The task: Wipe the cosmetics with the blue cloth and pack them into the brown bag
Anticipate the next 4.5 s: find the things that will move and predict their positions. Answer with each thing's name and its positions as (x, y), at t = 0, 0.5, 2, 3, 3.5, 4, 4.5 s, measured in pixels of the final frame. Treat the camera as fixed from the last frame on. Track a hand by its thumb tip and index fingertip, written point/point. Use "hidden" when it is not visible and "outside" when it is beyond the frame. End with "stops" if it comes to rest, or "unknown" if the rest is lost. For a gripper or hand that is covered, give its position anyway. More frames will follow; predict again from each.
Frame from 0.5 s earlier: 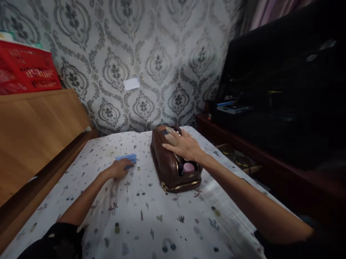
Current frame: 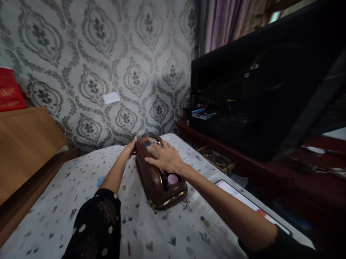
brown leather bag: (159, 176) (159, 176) (162, 173) stops
right hand: (145, 159)/(150, 148) (145, 159)/(150, 150) (161, 150)/(159, 145) (179, 164)/(169, 153) (175, 169)/(167, 155) (181, 174)/(175, 157) (176, 178)/(172, 169)

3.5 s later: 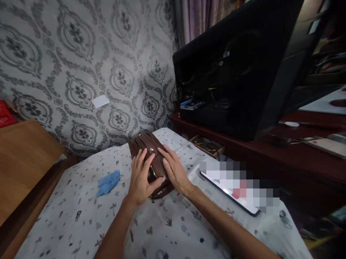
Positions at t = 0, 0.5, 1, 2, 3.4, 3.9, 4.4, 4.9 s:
left hand: (162, 174)/(155, 153) (160, 175)/(153, 155) (149, 167)/(150, 155) (157, 175)/(163, 167) (134, 140)/(133, 142) unknown
right hand: (163, 160)/(157, 148) (169, 164)/(164, 150) (165, 168)/(162, 161) (170, 166)/(167, 151) (150, 165)/(152, 150) stops

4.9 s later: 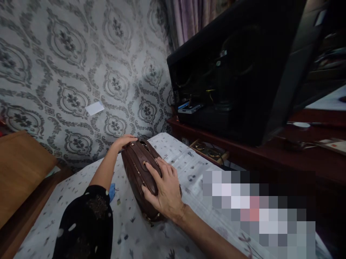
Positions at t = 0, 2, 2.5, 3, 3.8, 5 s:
left hand: (138, 139)/(135, 139) (142, 138)/(138, 138) (141, 136)/(137, 140) (143, 139)/(138, 142) (132, 143)/(129, 144) (142, 138)/(141, 141)

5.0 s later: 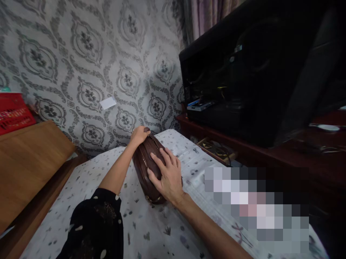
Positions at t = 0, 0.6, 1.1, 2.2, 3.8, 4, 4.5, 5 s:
left hand: (150, 132)/(148, 135) (146, 134)/(145, 133) (135, 139)/(135, 142) (149, 134)/(148, 138) unknown
right hand: (150, 167)/(151, 154) (150, 167)/(151, 154) (151, 167)/(151, 153) (153, 168)/(155, 158) (153, 168)/(157, 156) (153, 168)/(158, 153) (153, 167)/(156, 152) (153, 167)/(151, 156)

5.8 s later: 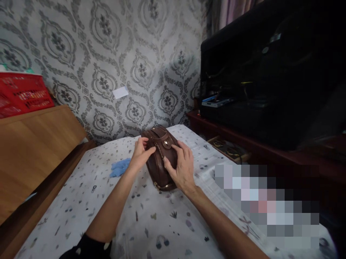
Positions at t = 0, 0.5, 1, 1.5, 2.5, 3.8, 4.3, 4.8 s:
left hand: (153, 148)/(148, 140) (151, 148)/(149, 139) (168, 144)/(166, 131) (167, 145)/(164, 133) (166, 124)/(164, 130) (151, 132)/(151, 135) (153, 139)/(153, 140) (151, 148)/(149, 141)
right hand: (165, 157)/(170, 145) (165, 158)/(169, 146) (165, 158)/(168, 147) (184, 147)/(181, 144) (168, 155)/(170, 143) (165, 158)/(163, 146) (164, 158)/(167, 144) (164, 159)/(167, 145)

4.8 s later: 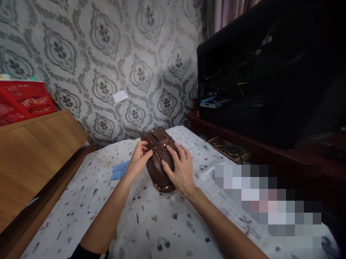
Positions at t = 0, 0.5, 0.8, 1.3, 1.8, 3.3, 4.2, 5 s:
left hand: (151, 150)/(148, 144) (169, 142)/(169, 136) (166, 134)/(164, 137) (169, 135)/(165, 139) (150, 141)/(151, 141) (158, 157)/(164, 150) (172, 164)/(172, 153) (156, 153)/(156, 141)
right hand: (164, 160)/(166, 147) (169, 159)/(171, 149) (167, 160)/(170, 152) (167, 159)/(169, 149) (165, 160)/(169, 147) (173, 153)/(175, 144) (182, 149)/(179, 144) (174, 159)/(178, 148)

